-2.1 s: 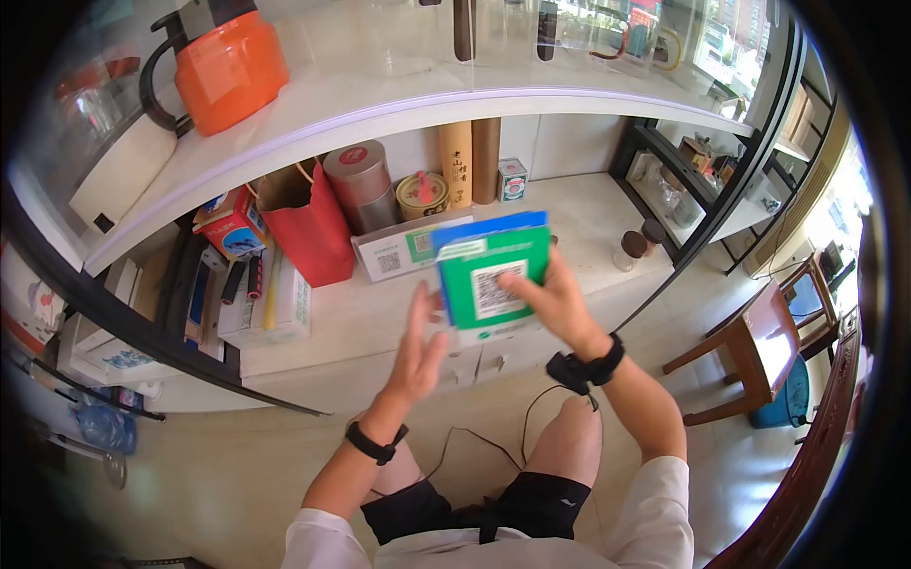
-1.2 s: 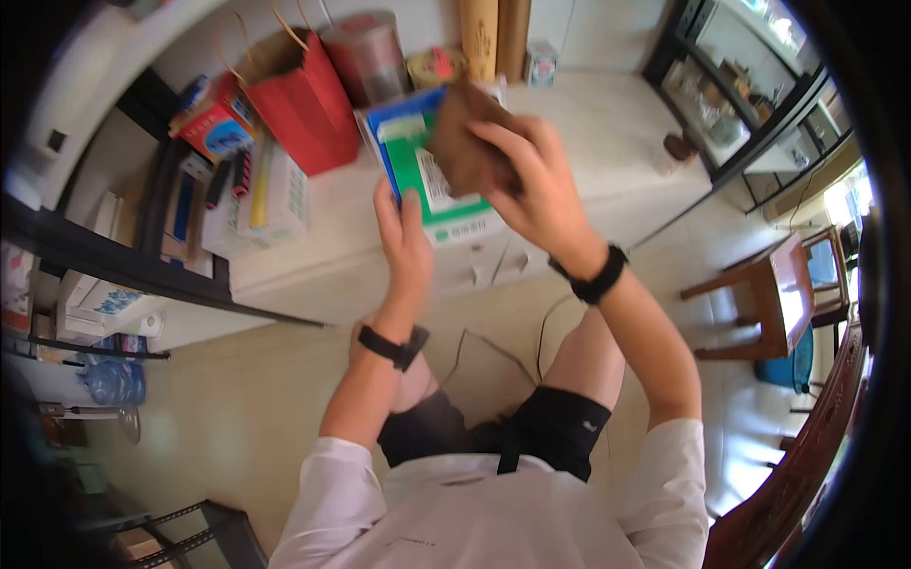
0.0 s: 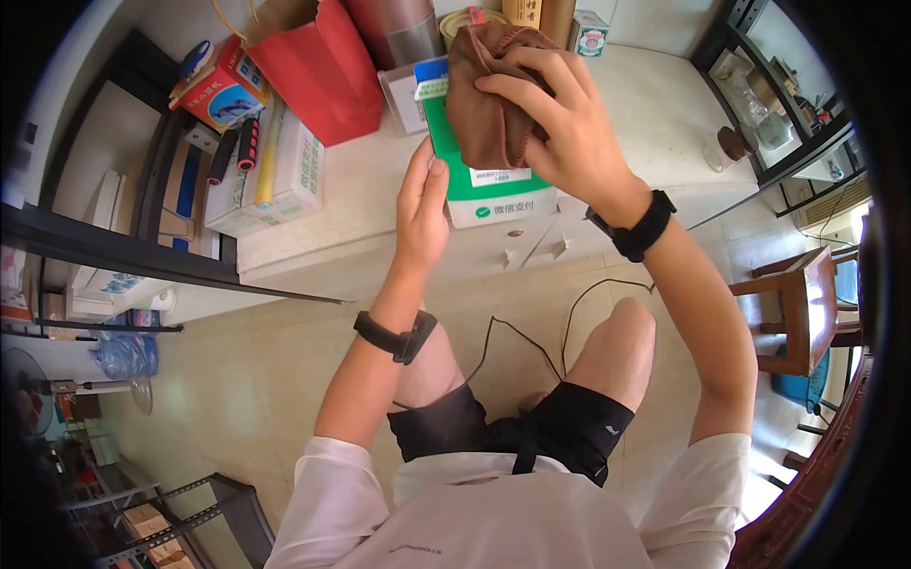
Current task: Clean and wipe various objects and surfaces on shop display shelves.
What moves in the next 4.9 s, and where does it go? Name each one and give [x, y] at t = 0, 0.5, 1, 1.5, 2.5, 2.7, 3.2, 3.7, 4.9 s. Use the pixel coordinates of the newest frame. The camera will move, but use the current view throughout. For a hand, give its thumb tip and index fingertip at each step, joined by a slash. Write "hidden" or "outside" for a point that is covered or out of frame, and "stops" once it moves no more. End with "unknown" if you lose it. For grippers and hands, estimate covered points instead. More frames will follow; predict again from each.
green and blue QR payment signs: [484, 154] [485, 154] [481, 159] [477, 155] [496, 157] [485, 154] [490, 155] [563, 161] [369, 156]
brown cleaning cloth: [495, 97] [489, 100] [494, 107] [507, 110] [588, 139] [541, 156] [583, 126] [599, 155] [599, 155]
left hand: [438, 162]/[440, 128] [439, 163]/[443, 129] [436, 158]/[443, 126] [444, 161]/[448, 129] [442, 166]/[448, 139] [442, 168]/[446, 139] [441, 171]/[451, 156] [499, 179]/[500, 154] [568, 195]/[560, 183]
right hand: [521, 117]/[491, 83] [502, 133]/[498, 111] [504, 144]/[483, 111] [519, 144]/[501, 114] [593, 155]/[617, 120] [560, 198]/[551, 168] [629, 158]/[609, 117] [595, 171]/[598, 141] [388, 151]/[387, 116]

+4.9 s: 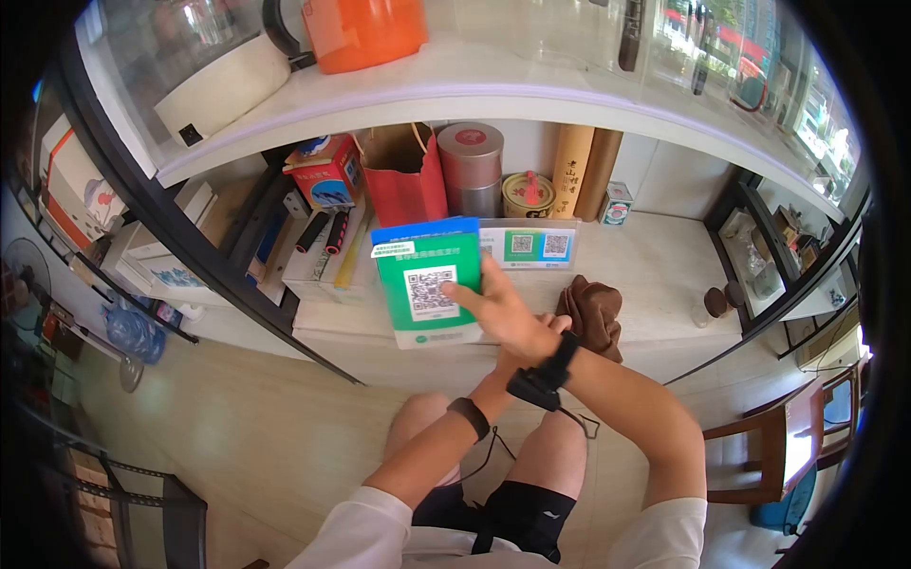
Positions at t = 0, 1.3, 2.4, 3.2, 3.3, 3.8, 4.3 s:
green and blue QR payment signs: [431, 284] [411, 248] stops
brown cleaning cloth: [592, 316] [592, 316] [588, 354] [562, 346] [564, 343] [557, 367] [541, 416]
small clear jar with brown lid: [710, 306] [710, 306] [574, 283] [595, 349] [596, 349] [581, 377] [572, 412]
left hand: [565, 340]/[561, 330] [567, 357]/[562, 339] [568, 358]/[566, 341] [559, 364]/[558, 309] [555, 369]/[558, 320] [556, 400]/[564, 345] [538, 413]/[557, 372]
right hand: [445, 286]/[450, 259] [537, 255]/[529, 243] [601, 268]/[566, 259] [592, 355]/[587, 325] [588, 360]/[595, 325] [562, 386]/[566, 360] [560, 432]/[579, 388]

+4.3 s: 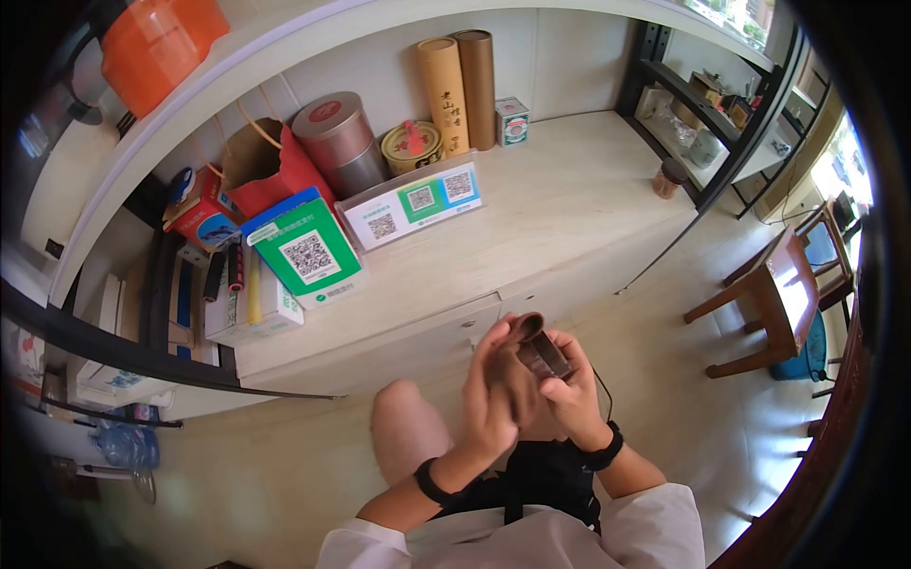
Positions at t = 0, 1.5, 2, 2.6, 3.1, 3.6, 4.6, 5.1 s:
brown cleaning cloth: [512, 373] [504, 372] [489, 383] [489, 383] [421, 380] [421, 317] [423, 312] [478, 303]
small clear jar with brown lid: [542, 358] [526, 356] [513, 363] [507, 365] [480, 398] [381, 236] [375, 251] [375, 251]
small clear jar with brown lid: [669, 178] [669, 178] [669, 178] [669, 178] [669, 178] [669, 178] [676, 175] [527, 293]
left hand: [503, 377]/[505, 326] [508, 385]/[468, 323] [497, 401]/[450, 330] [504, 386]/[468, 323] [413, 336]/[399, 310] [413, 302]/[400, 285] [421, 306]/[393, 282] [464, 297]/[437, 244]
right hand: [536, 387]/[540, 328] [531, 374]/[513, 334] [514, 394]/[509, 332] [521, 382]/[517, 331] [476, 433]/[470, 361] [378, 260]/[389, 211] [653, 184]/[689, 175] [514, 321]/[510, 270]

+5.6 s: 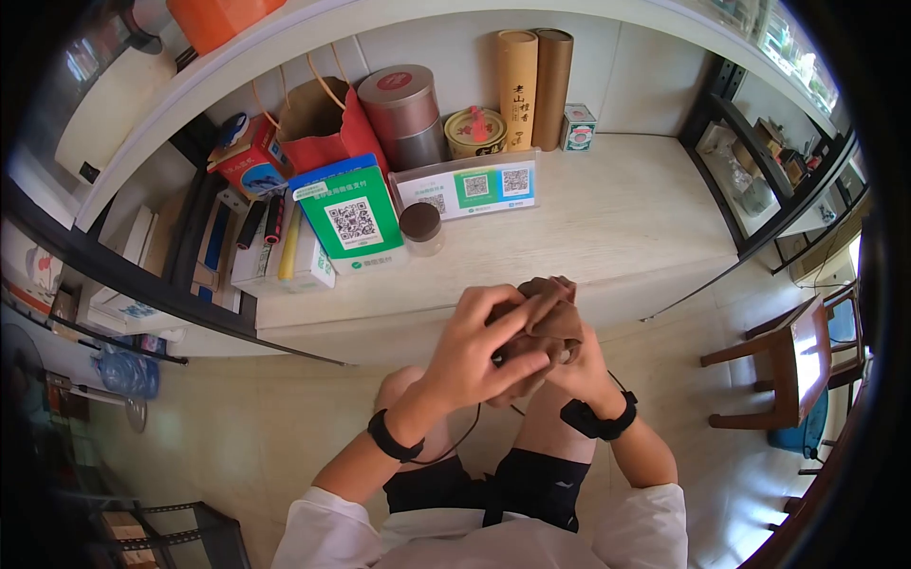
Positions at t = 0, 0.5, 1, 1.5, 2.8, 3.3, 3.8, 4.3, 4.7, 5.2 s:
brown cleaning cloth: [538, 330] [535, 335] [498, 347] [497, 363] [530, 346] [535, 329] [510, 314] [508, 304] [638, 241] [584, 248]
small clear jar with brown lid: [558, 350] [542, 361] [523, 373] [538, 352] [558, 316] [562, 300] [500, 223] [471, 222] stops
left hand: [542, 353]/[541, 308] [527, 362]/[524, 336] [495, 338]/[492, 311] [515, 320]/[514, 279] [512, 330]/[502, 284] [522, 321]/[506, 278] [504, 292]/[497, 276] [503, 295]/[495, 278] [631, 212]/[607, 185] [557, 274]/[549, 243]
right hand: [526, 365]/[526, 320] [520, 358]/[530, 314] [510, 371]/[515, 341] [505, 380]/[531, 313] [547, 337]/[554, 292] [559, 317]/[542, 292] [490, 247]/[507, 199] [526, 236]/[523, 207] [659, 246]/[670, 203] [563, 260]/[561, 213]

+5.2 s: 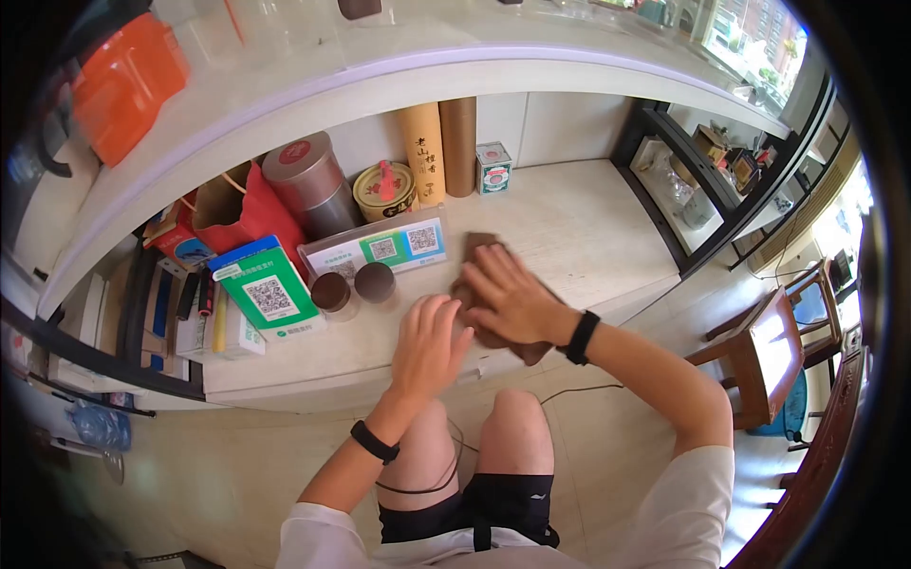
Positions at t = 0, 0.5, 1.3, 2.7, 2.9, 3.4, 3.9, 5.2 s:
brown cleaning cloth: [498, 299] [554, 257] hidden [599, 267] [584, 284] [585, 287] [520, 305] [507, 265]
right hand: [477, 314]/[472, 266] [536, 245]/[542, 206] [575, 177]/[575, 164] [582, 268]/[580, 236] [574, 295]/[571, 270] [581, 300]/[578, 266] [504, 319]/[496, 278] [486, 267]/[472, 239]

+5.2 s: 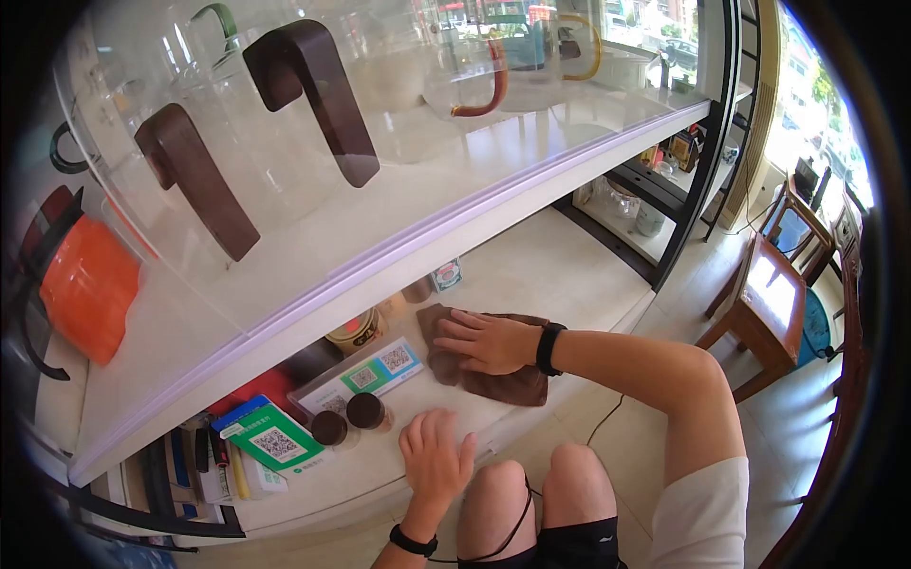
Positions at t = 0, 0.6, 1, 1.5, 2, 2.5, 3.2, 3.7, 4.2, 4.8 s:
brown cleaning cloth: [481, 354] [509, 302] [512, 295] [557, 275] [588, 264] [537, 345] [553, 253] [544, 273] [521, 356] [563, 320]
right hand: [462, 362]/[441, 341] [483, 280]/[467, 261] [488, 282]/[470, 267] [538, 242]/[524, 225] [578, 251]/[581, 224] [528, 359]/[512, 343] [538, 265]/[532, 248] [518, 256]/[511, 233] [508, 381]/[492, 359] [544, 334]/[535, 312]

